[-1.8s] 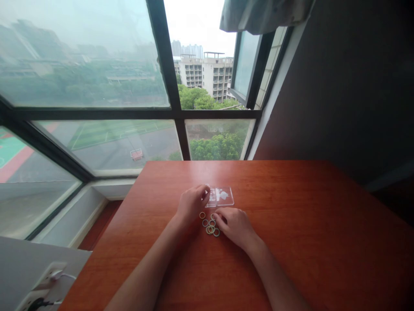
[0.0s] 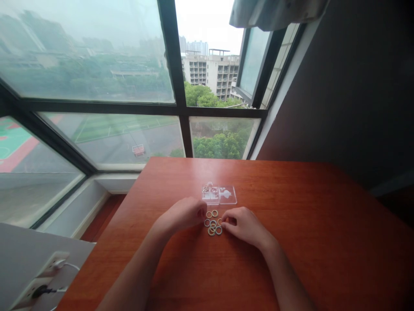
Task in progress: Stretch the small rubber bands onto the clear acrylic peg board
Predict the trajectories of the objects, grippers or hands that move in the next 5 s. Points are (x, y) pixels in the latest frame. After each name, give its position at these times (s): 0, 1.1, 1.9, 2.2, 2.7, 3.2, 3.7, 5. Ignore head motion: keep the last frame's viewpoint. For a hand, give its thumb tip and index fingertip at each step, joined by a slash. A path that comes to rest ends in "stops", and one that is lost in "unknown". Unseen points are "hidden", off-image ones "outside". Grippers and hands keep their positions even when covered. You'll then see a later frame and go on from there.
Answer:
pale green rubber band: (212, 231) (211, 230) (209, 238) (210, 239) (210, 226) stops
left hand: (199, 217)/(201, 221) (208, 225)/(202, 224) (204, 221)/(200, 222) (208, 241)/(204, 232) (206, 221)/(203, 222) (208, 214)/(209, 216) stops
right hand: (224, 225)/(222, 226) (216, 227)/(212, 227) (224, 216)/(224, 218) (228, 213)/(228, 215) (222, 216)/(218, 214) (223, 214)/(219, 214) (223, 216)/(219, 216) (224, 217)/(221, 217)

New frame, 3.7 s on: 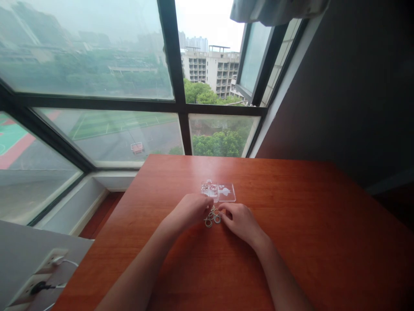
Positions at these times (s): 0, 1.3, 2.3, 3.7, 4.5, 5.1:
pale green rubber band: (217, 219) (217, 219) (217, 219) (218, 219) (219, 204) (205, 190)
left hand: (206, 209)/(206, 211) (205, 209)/(205, 212) (202, 195)/(203, 196) (210, 202)/(212, 205) (216, 208)/(216, 212) (202, 195)/(202, 197)
right hand: (222, 213)/(218, 213) (223, 214)/(220, 215) (223, 211)/(221, 213) (220, 217)/(219, 219) (222, 207)/(220, 207) (215, 219)/(210, 218)

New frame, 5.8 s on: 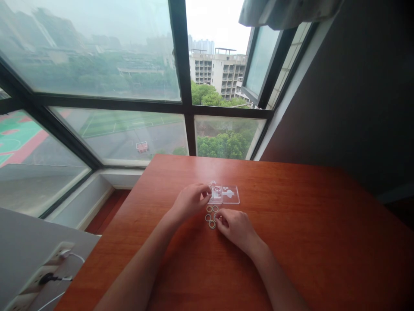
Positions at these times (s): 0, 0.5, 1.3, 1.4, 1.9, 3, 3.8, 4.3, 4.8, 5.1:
pale yellow rubber band: (215, 208) (215, 208) (215, 208) (215, 208) (215, 208) (215, 208) (217, 212) (219, 206) (220, 204) (208, 191)
pale green rubber band: hidden (216, 219) (217, 220) (217, 221) (219, 216) (209, 195) hidden hidden hidden hidden
light blue rubber band: (215, 216) (222, 205) (208, 192) (208, 192) hidden hidden hidden hidden hidden hidden
left hand: (209, 196)/(210, 198) (223, 206)/(220, 211) (205, 194)/(206, 196) (205, 194)/(206, 196) (212, 200)/(212, 203) (208, 197)/(208, 200) (207, 194)/(207, 197) (215, 201)/(215, 205) (217, 204)/(217, 207) (205, 195)/(206, 197)
right hand: (220, 220)/(217, 222) (224, 211)/(221, 209) (221, 218)/(218, 221) (221, 219)/(219, 221) (222, 216)/(221, 217) (224, 214)/(219, 212) (220, 216)/(220, 220) (223, 211)/(220, 213) (223, 210)/(220, 211) (222, 213)/(218, 214)

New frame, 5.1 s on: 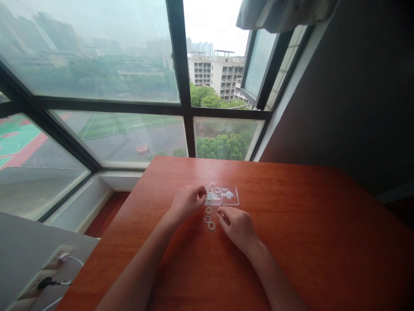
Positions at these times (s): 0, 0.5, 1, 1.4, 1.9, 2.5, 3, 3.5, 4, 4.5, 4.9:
light blue rubber band: (207, 219) (207, 219) (207, 219) (214, 217) (219, 219) (218, 210) (207, 196) hidden hidden hidden hidden
pale green rubber band: (212, 225) (212, 225) (212, 225) (212, 225) (212, 225) (212, 225) (211, 225) (213, 227) (213, 227) (218, 217) (220, 209)
left hand: (204, 197)/(205, 199) (205, 197)/(206, 199) (204, 195)/(205, 196) (205, 196)/(205, 199) (210, 208)/(212, 210) (217, 209)/(217, 213) (204, 196)/(204, 199) (205, 195)/(205, 196) (205, 196)/(205, 198) (213, 203)/(213, 207) (217, 210)/(217, 213)
right hand: (221, 214)/(218, 216) (219, 217)/(216, 218) (218, 218)/(213, 219) (221, 221)/(214, 221) (222, 220)/(220, 223) (221, 215)/(219, 216) (214, 224)/(215, 226) (216, 221)/(216, 223) (216, 224)/(216, 226) (221, 216)/(220, 217) (224, 212)/(222, 211)

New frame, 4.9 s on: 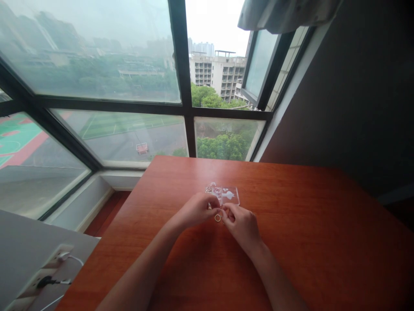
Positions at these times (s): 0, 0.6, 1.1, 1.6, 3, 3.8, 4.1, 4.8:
pale green rubber band: (221, 209) (209, 195) hidden hidden hidden hidden hidden hidden
yellow rubber band: hidden (228, 220) (228, 220) (229, 221) (226, 205) (213, 191) hidden hidden
cream rubber band: (218, 218) (218, 218) (218, 218) (218, 218) (218, 218) (218, 220) (219, 221) (223, 203)
left hand: (218, 210)/(217, 213) (207, 196)/(208, 200) (205, 196)/(204, 199) (208, 199)/(208, 201) (221, 208)/(222, 211) (209, 196)/(211, 197) (212, 198)/(213, 200) (217, 204)/(218, 206)
right hand: (224, 212)/(223, 211) (229, 207)/(227, 208) (232, 212)/(230, 214) (233, 218)/(230, 220) (231, 209)/(228, 208) (222, 218)/(222, 221) (223, 218)/(222, 220) (230, 208)/(227, 206)

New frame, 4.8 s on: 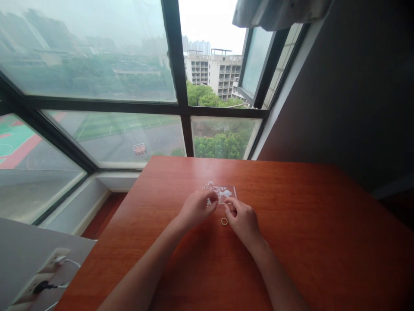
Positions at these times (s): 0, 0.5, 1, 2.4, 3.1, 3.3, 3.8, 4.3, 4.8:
pale yellow rubber band: (207, 210) (207, 210) (207, 210) (207, 210) (217, 214) stops
yellow rubber band: (224, 221) (224, 221) (225, 220) (214, 197) (215, 199) (215, 199) hidden hidden hidden
cream rubber band: (221, 202) (211, 193) hidden hidden hidden hidden hidden hidden hidden
left hand: (215, 203)/(216, 206) (208, 196)/(210, 197) (211, 200)/(212, 202) (209, 198)/(211, 198) (206, 197)/(207, 198) (208, 200)/(209, 201) (211, 201)/(212, 203) (216, 205)/(217, 208) (208, 197)/(211, 197)
right hand: (228, 206)/(224, 204) (230, 211)/(227, 210) (226, 217)/(226, 220) (226, 209)/(223, 206) (219, 216)/(217, 217) (220, 215)/(218, 216) (221, 214)/(220, 215) (225, 207)/(223, 206) (222, 215)/(222, 217)

